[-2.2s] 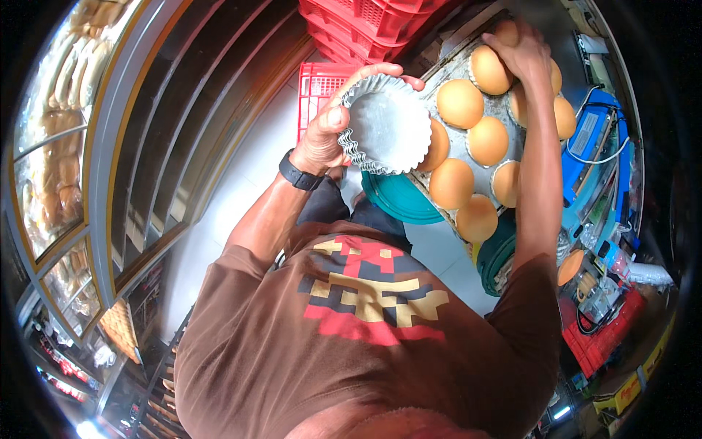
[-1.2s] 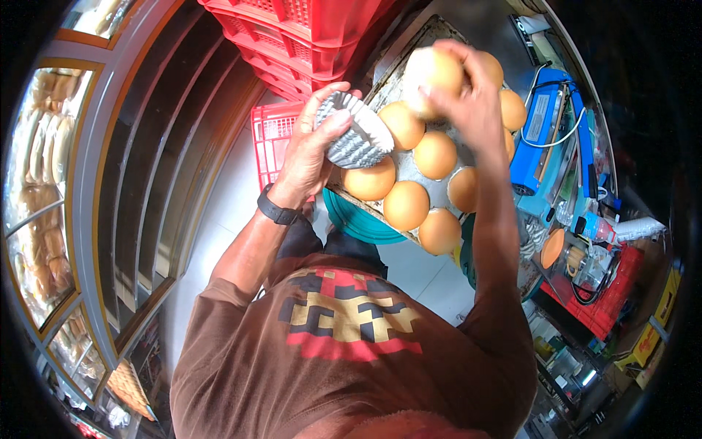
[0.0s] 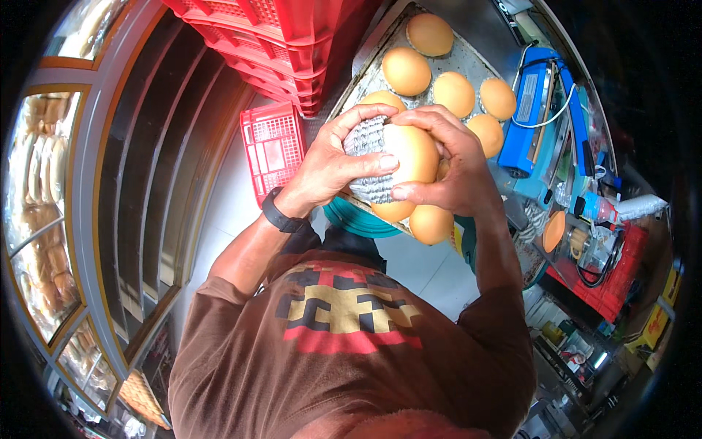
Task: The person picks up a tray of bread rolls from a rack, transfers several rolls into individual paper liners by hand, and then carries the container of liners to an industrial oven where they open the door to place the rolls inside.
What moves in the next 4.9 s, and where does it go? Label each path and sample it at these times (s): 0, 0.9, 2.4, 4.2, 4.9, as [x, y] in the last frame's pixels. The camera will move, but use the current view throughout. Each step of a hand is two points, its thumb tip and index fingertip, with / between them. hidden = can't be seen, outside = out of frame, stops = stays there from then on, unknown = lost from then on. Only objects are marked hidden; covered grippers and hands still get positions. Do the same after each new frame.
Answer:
stack of fluted metal tins: [369, 159] [347, 174] [383, 196] [410, 255] [415, 263]
golden bread roll: [409, 156] [473, 66] stops
left hand: [396, 165]/[395, 114] [340, 217]/[347, 121] [362, 228]/[386, 137] [411, 299]/[447, 264] [417, 295]/[461, 272]
right hand: [399, 188]/[400, 120] [443, 110]/[450, 79] [460, 133]/[482, 106] [435, 235]/[438, 219] [440, 234]/[442, 206]

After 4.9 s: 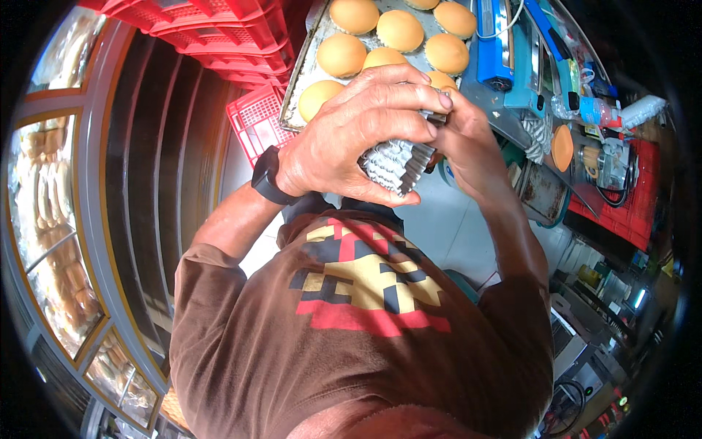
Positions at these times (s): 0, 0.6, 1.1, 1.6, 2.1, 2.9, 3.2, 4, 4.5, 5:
stack of fluted metal tins: [397, 159] [399, 151] [368, 100] [365, 122] [375, 142] [378, 110] [362, 117] [379, 155] [382, 158] [381, 161]
golden bread roll: [446, 53] [446, 53] [446, 53] [447, 53] [411, 107] [441, 46] stops
left hand: [409, 193]/[430, 126] [407, 187]/[431, 125] [383, 159]/[357, 65] [372, 169]/[346, 74] [381, 130]/[377, 93] [379, 150]/[362, 66] [359, 160]/[350, 69] [375, 177]/[379, 104] [371, 167]/[386, 108] [364, 212]/[390, 105]
right hand: [420, 132]/[414, 105] [418, 135]/[410, 103] [503, 141]/[498, 134] [446, 66]/[461, 40] [414, 136]/[396, 71] [434, 39]/[454, 25] [440, 6]/outside [397, 117]/[403, 104] [399, 121]/[412, 108] [383, 125]/[388, 95]

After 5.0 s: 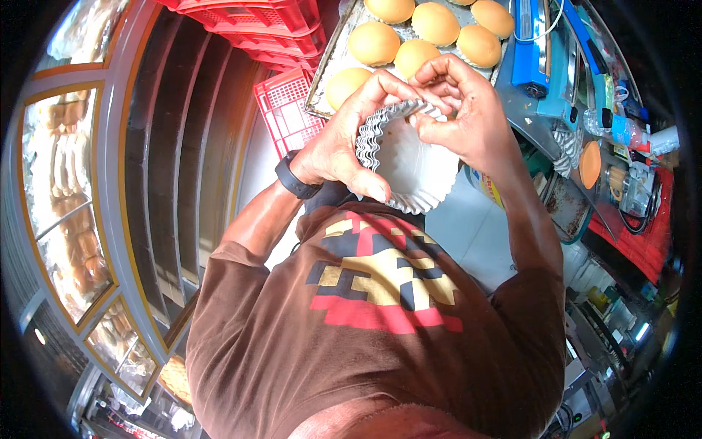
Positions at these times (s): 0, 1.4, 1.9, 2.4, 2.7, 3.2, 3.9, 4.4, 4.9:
stack of fluted metal tins: [407, 156] [390, 131] [375, 136] [400, 127] [397, 127] [398, 84] [356, 101] [338, 114] [405, 129]
golden bread roll: outside outside outside outside outside outside outside outside [495, 2]
golden bread roll: [493, 18] hidden [485, 11] [426, 82] [431, 99] [471, 32] [496, 19] stops
left hand: [384, 208]/[421, 99] [363, 164]/[383, 70] [349, 158]/[365, 85] [389, 108]/[397, 78] [397, 110]/[399, 77] [399, 94]/[386, 46] [366, 171]/[334, 60] [344, 172]/[314, 75] [387, 152]/[390, 79]
right hand: [412, 119]/[420, 88] [535, 134]/[533, 124] [475, 13]/outside [432, 105]/[418, 31] [431, 127]/[409, 62] [470, 38]/[472, 7] outside outside [426, 169]/[440, 95]

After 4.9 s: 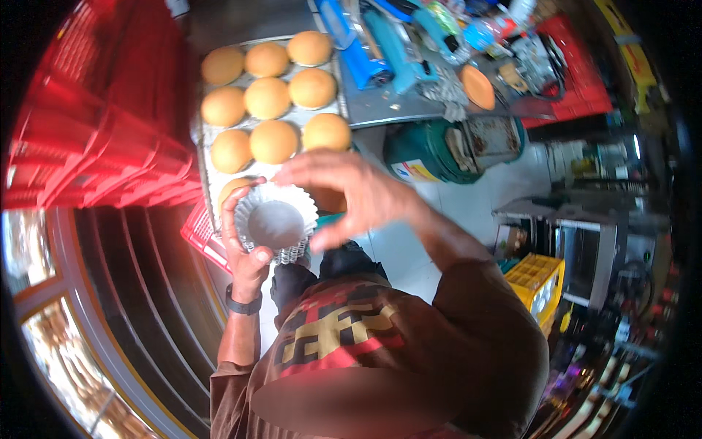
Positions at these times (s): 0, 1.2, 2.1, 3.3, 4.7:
stack of fluted metal tins: [275, 222] [508, 283] [528, 314] hidden hidden
left hand: [269, 255]/[244, 188] [522, 270]/[538, 253] [530, 262]/[535, 251] [518, 250]/[523, 239] [531, 154]/[527, 149]
right hand: [313, 238]/[281, 176] [521, 292]/[513, 274] [533, 310]/[527, 311] [492, 317]/[487, 321] [538, 265]/[536, 271]

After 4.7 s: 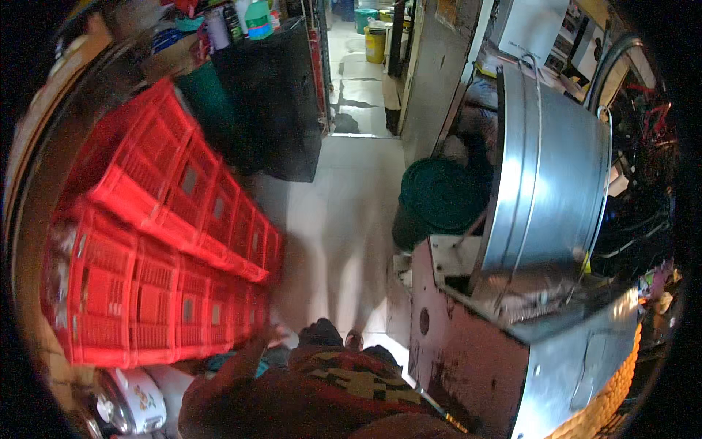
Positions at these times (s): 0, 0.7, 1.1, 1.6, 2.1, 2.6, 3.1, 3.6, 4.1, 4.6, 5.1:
left hand: [287, 316]/[280, 307] [347, 144]/[344, 143] [308, 159]/[300, 164] [367, 74]/[362, 78] [380, 47]/[379, 47] [344, 62]/[341, 65] [355, 34]/[353, 35] [346, 42]/[345, 44] [375, 37]/[376, 38] [368, 35]/[370, 38] [371, 26]/[373, 28]
right hand: [453, 391]/[459, 392] [411, 231]/[412, 237] [417, 163]/[417, 168] [423, 106]/[425, 109] [406, 93]/[407, 96] [396, 64]/[397, 66] [381, 52]/[382, 55] [386, 39]/[386, 42] [357, 38]/[356, 41] [330, 43]/[331, 47] [346, 35]/[346, 36]

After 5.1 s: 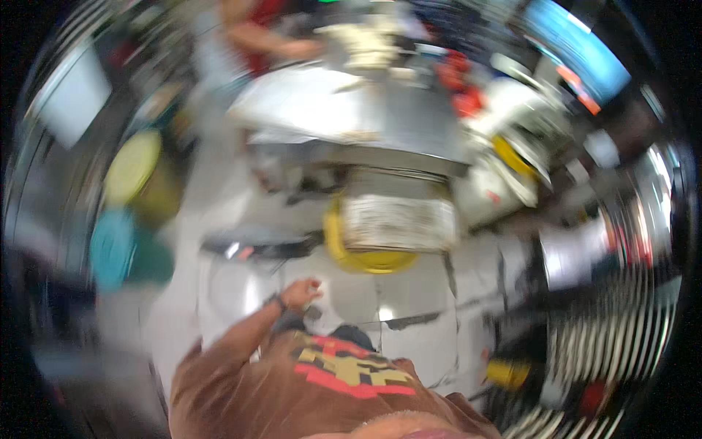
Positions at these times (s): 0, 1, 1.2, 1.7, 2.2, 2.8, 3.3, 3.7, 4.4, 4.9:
left hand: [312, 301]/[308, 290] [258, 420]/[272, 421] [226, 431]/[234, 431] unknown
right hand: [385, 366]/[386, 364] [206, 310]/[210, 306] [192, 324]/[196, 320] [145, 355]/[149, 353] [145, 381]/[148, 382] [162, 410]/[165, 407] [175, 420]/[178, 414] [170, 420]/[173, 415] [81, 409]/[74, 395] unknown

